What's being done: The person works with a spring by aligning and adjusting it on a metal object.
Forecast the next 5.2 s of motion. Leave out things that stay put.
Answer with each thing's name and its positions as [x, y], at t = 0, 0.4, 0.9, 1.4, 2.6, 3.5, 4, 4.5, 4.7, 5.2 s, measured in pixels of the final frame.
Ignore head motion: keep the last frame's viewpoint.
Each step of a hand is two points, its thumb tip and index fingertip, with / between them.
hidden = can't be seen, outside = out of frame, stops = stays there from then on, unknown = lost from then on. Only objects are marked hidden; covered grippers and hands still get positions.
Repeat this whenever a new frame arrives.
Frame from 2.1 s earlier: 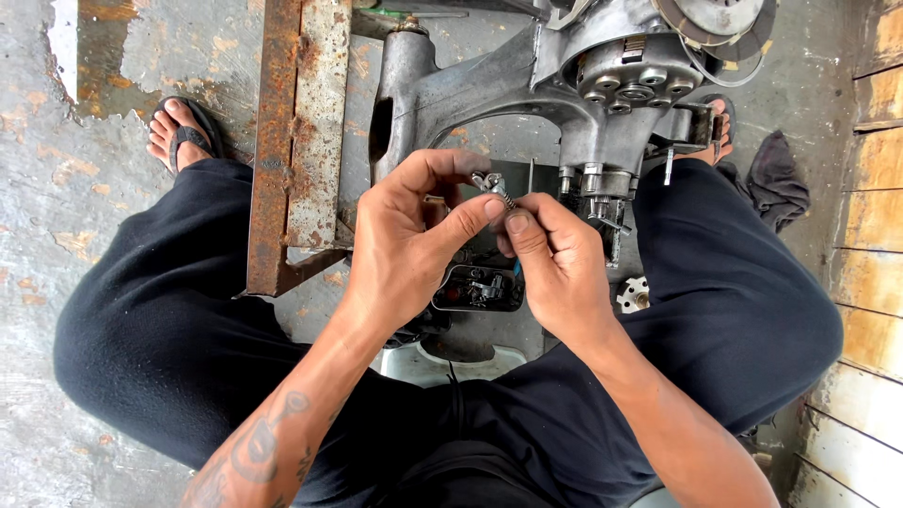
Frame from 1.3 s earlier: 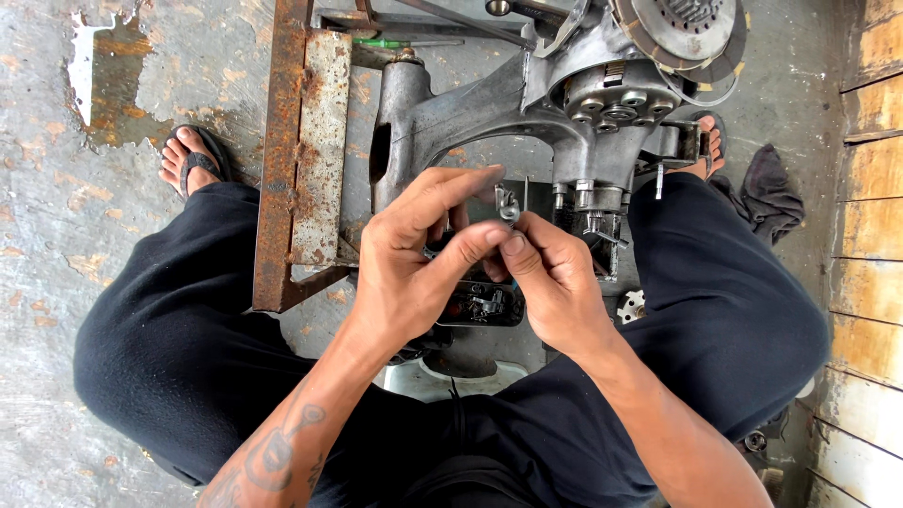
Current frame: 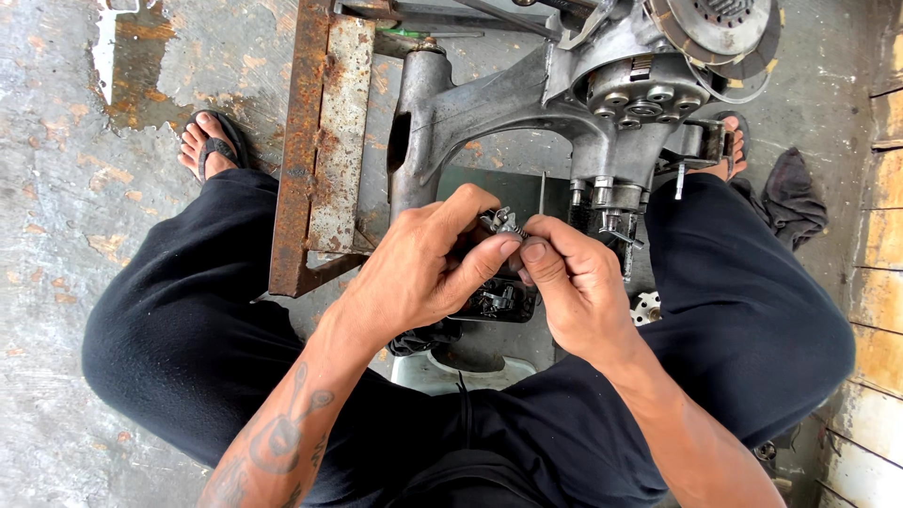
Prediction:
small metal linkage with coil spring: [505, 223] [510, 233] [503, 231] [505, 224] [507, 220] [503, 224] [508, 204] [512, 211] [512, 215] [509, 220]
left hand: [509, 244]/[490, 227] [515, 252]/[496, 247] [514, 248]/[491, 262] [509, 237]/[510, 210] [506, 243]/[505, 205] [502, 237]/[508, 207] [509, 224]/[512, 189] [509, 230]/[510, 195] [508, 234]/[514, 196] [509, 233]/[507, 212]
right hand: [527, 242]/[518, 265] [529, 247]/[525, 264] [522, 246]/[518, 249] [526, 233]/[521, 249] [535, 228]/[528, 242] [540, 227]/[527, 236] [537, 220]/[527, 215] [533, 227]/[524, 236] [544, 231]/[525, 249] [536, 234]/[523, 240]

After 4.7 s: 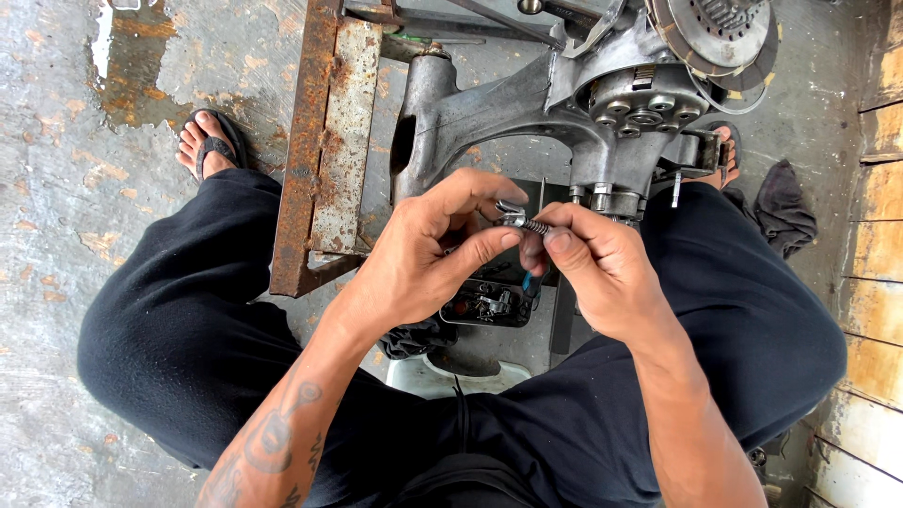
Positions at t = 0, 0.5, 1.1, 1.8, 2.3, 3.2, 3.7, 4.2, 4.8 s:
small metal linkage with coil spring: [518, 217] [514, 222] [507, 222] [512, 220] [505, 232] [502, 219] [510, 211] [509, 210] [523, 217]
left hand: [514, 235]/[520, 199] [516, 234]/[513, 214] [506, 235]/[510, 217] [517, 228]/[522, 203] [520, 240]/[515, 230] [515, 223]/[512, 224] [515, 229]/[511, 187] [517, 229]/[515, 191] [530, 232]/[528, 193]
right hand: [549, 233]/[528, 251] [540, 236]/[526, 242] [534, 236]/[527, 258] [531, 233]/[531, 232] [525, 236]/[511, 263] [524, 225]/[507, 252] [535, 220]/[512, 250] [522, 234]/[501, 236] [531, 222]/[533, 202]

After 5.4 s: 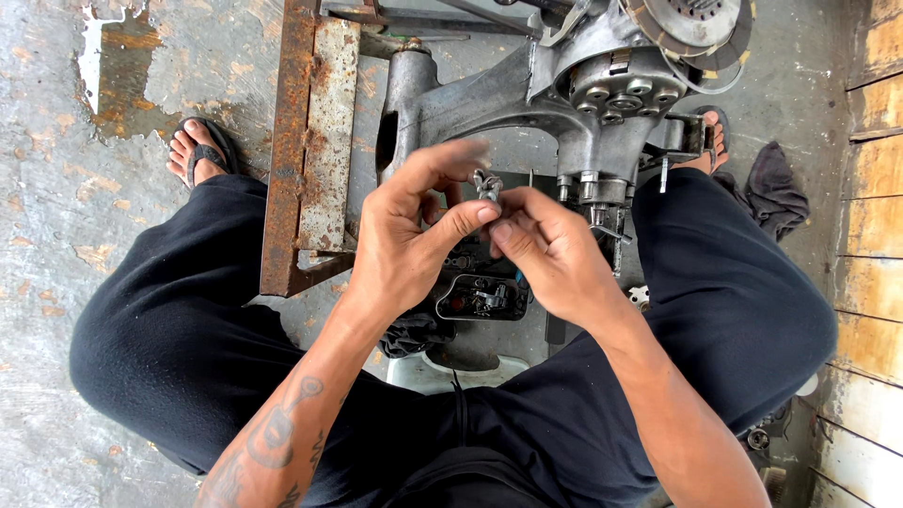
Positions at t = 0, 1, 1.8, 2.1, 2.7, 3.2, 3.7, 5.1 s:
small metal linkage with coil spring: [488, 189] [500, 184] [507, 177] [495, 177] [475, 208] [479, 207] [486, 204] [496, 185]
left hand: [492, 204]/[478, 152] [504, 200]/[497, 158] [516, 196]/[505, 177] [493, 198]/[486, 175] [487, 223]/[463, 213] [494, 223]/[455, 227] [475, 210]/[485, 173] [498, 202]/[496, 162]
right hand: [498, 225]/[483, 224] [494, 215]/[475, 241] [508, 195]/[480, 225] [495, 208]/[486, 238] [489, 234]/[483, 260] [493, 229]/[470, 245] [497, 223]/[483, 239] [499, 219]/[495, 215]

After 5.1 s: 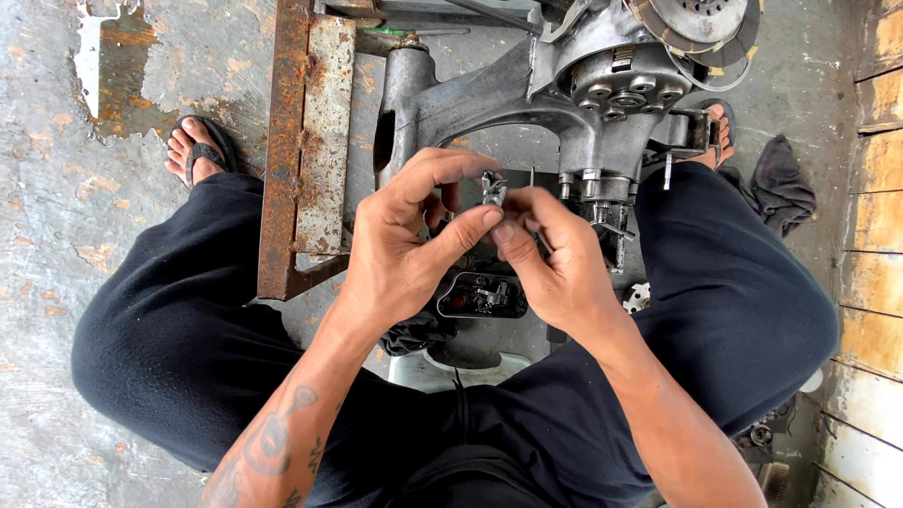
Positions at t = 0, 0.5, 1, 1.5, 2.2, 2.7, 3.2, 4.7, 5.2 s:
small metal linkage with coil spring: [494, 190] [489, 189] [505, 182] [488, 195] [503, 202] [471, 231] [463, 231] [482, 219] [476, 248]
left hand: [495, 209]/[493, 167] [489, 204]/[478, 165] [498, 177]/[502, 149] [497, 205]/[483, 169] [483, 195]/[494, 188] [475, 201]/[473, 205] [467, 196]/[470, 209] [458, 197]/[491, 194] [477, 213]/[488, 224]
right hand: [497, 225]/[493, 220] [493, 227]/[469, 240] [484, 213]/[513, 220] [465, 234]/[512, 189] [484, 228]/[506, 209] [453, 240]/[478, 220] [448, 248]/[471, 232] [458, 259]/[485, 228] [455, 252]/[486, 249]

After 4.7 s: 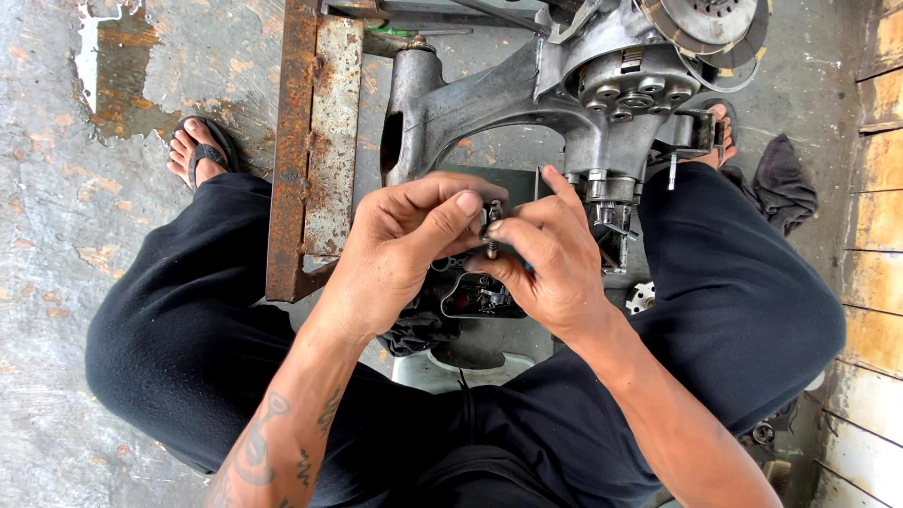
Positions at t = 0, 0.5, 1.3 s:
small metal linkage with coil spring: [494, 222] [488, 251] [525, 195]
left hand: [472, 200]/[503, 197] [491, 216]/[502, 227] [503, 192]/[512, 192]
right hand: [469, 261]/[496, 230] [466, 254]/[498, 251] [554, 196]/[546, 193]

